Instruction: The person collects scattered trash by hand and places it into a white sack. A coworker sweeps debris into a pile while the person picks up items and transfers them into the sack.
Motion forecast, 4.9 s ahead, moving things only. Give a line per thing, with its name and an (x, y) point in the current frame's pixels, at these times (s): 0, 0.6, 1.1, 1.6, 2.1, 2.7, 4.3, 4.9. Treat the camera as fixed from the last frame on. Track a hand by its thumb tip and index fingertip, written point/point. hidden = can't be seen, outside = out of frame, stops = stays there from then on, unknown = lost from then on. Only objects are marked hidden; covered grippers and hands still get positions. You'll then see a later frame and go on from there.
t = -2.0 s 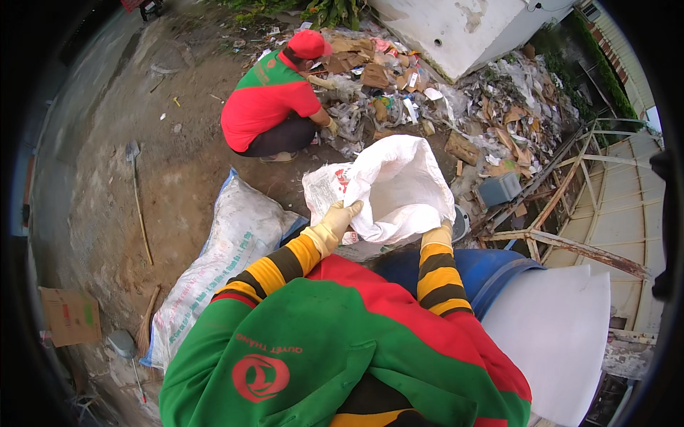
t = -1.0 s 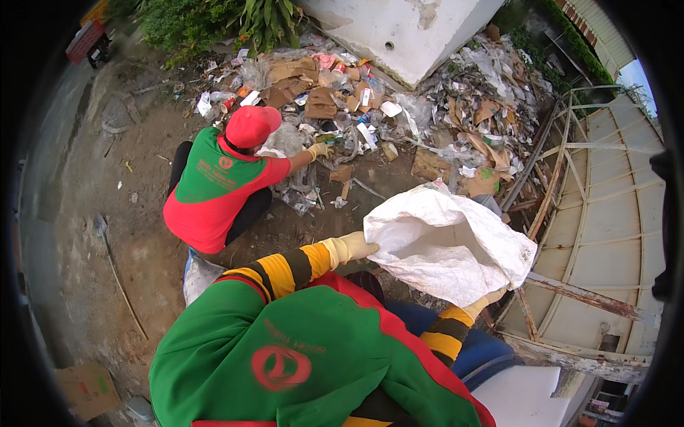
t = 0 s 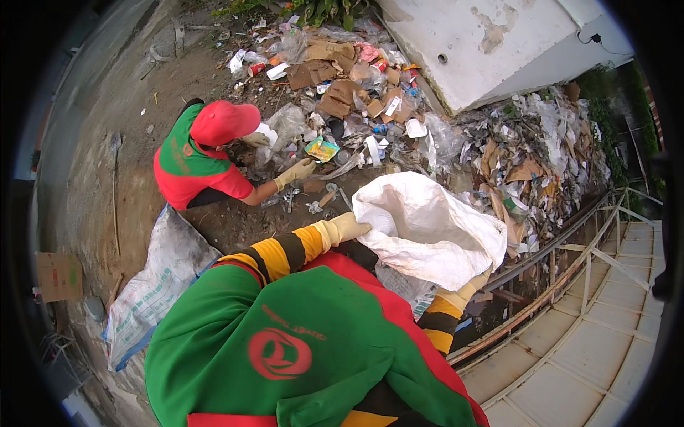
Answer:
white woven sack with green and red print: (427, 235) (442, 154) (360, 161) (349, 202) (354, 182) (356, 211) (290, 248) (293, 218)
left hand: (370, 228)/(364, 227) (387, 170)/(383, 166) (340, 210)/(338, 209) (343, 278)/(337, 271) (344, 239)/(346, 238) (364, 275)/(368, 277) (268, 280)/(266, 281) (274, 220)/(266, 222)
right hand: (485, 259)/(479, 249) (506, 146)/(497, 140) (403, 122)/(397, 123) (397, 140)/(390, 143) (413, 140)/(408, 144) (380, 187)/(371, 166) (320, 223)/(311, 217) (310, 186)/(302, 187)

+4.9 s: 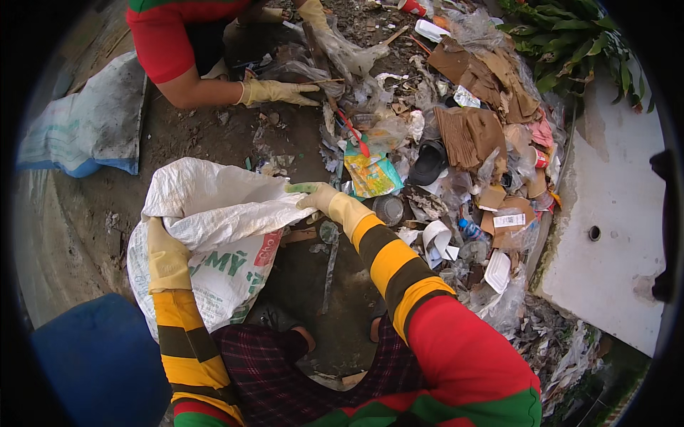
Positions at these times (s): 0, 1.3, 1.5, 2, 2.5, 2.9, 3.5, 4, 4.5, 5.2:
white woven sack with green and red print: (214, 235) (240, 224) (241, 222) (236, 217) (247, 212) (256, 207) (259, 200) (224, 234) (203, 253) (229, 226)
left hand: (174, 212)/(166, 198) (174, 174)/(179, 172) (174, 174)/(178, 173) (148, 155)/(151, 152) (158, 149)/(160, 144) (175, 147)/(176, 140) (173, 131)/(173, 131) (180, 135)/(177, 134) (203, 130)/(205, 132) (198, 153)/(208, 135)
right hand: (298, 207)/(288, 193) (306, 164)/(307, 163) (307, 159)/(309, 162) (293, 150)/(297, 154) (308, 135)/(314, 142) (314, 140)/(318, 146) (322, 134)/(327, 142) (318, 133)/(324, 142) (307, 126)/(314, 133) (303, 125)/(307, 131)

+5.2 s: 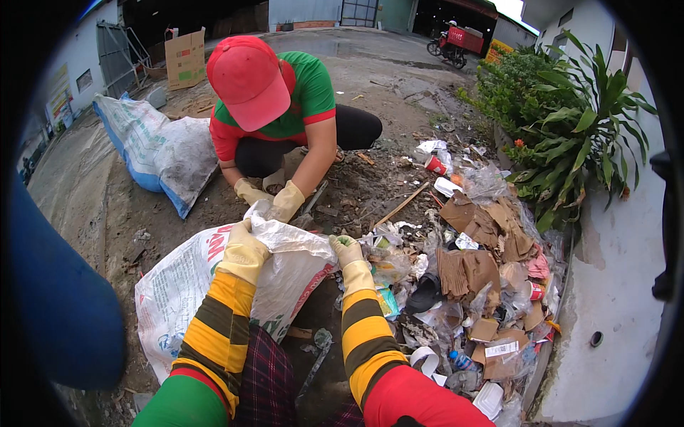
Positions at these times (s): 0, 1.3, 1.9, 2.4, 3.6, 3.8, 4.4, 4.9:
white woven sack with green and red print: (246, 283) (282, 286) (294, 272) (287, 276) (252, 265) (251, 266) (266, 274) (269, 279)
brown corrugated cardboard piece: (467, 273) (497, 276) (500, 311) stops
crumpled clear plastic wrap: (321, 241) (321, 241) (321, 241) (321, 241) (321, 241) (321, 241) (321, 241) (359, 242)
left hand: (253, 214)/(265, 208) (268, 227)/(276, 227) (272, 221)/(284, 222) (269, 223)/(279, 223) (215, 198)/(229, 194) (158, 188)/(178, 174) (242, 207)/(261, 201) (273, 250)/(287, 241)
right hand: (329, 235)/(331, 241) (511, 306)/(513, 310) (457, 281)/(473, 271) (462, 287)/(475, 293) (324, 288)/(319, 279) (342, 262)/(334, 247) (340, 273)/(332, 261) (348, 243)/(362, 241)

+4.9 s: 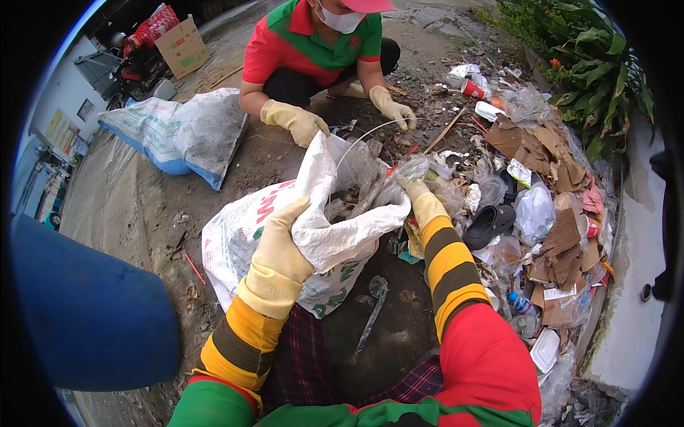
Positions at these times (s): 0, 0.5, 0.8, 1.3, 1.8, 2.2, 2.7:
white woven sack with green and red print: (305, 235) (313, 230) (320, 234) (334, 222) (324, 230) (320, 228) (317, 228)
left hand: (304, 200)/(320, 188) (311, 186)/(327, 174) (305, 188)/(314, 175) (305, 174)/(319, 166) (304, 173)/(317, 167) (306, 173)/(318, 160) (305, 177)/(314, 167)
right hand: (394, 180)/(408, 176) (350, 234)/(337, 223) (378, 191)/(363, 183) (350, 245)/(342, 221) (367, 234)/(350, 220) (373, 236)/(356, 224) (368, 236)/(350, 224)

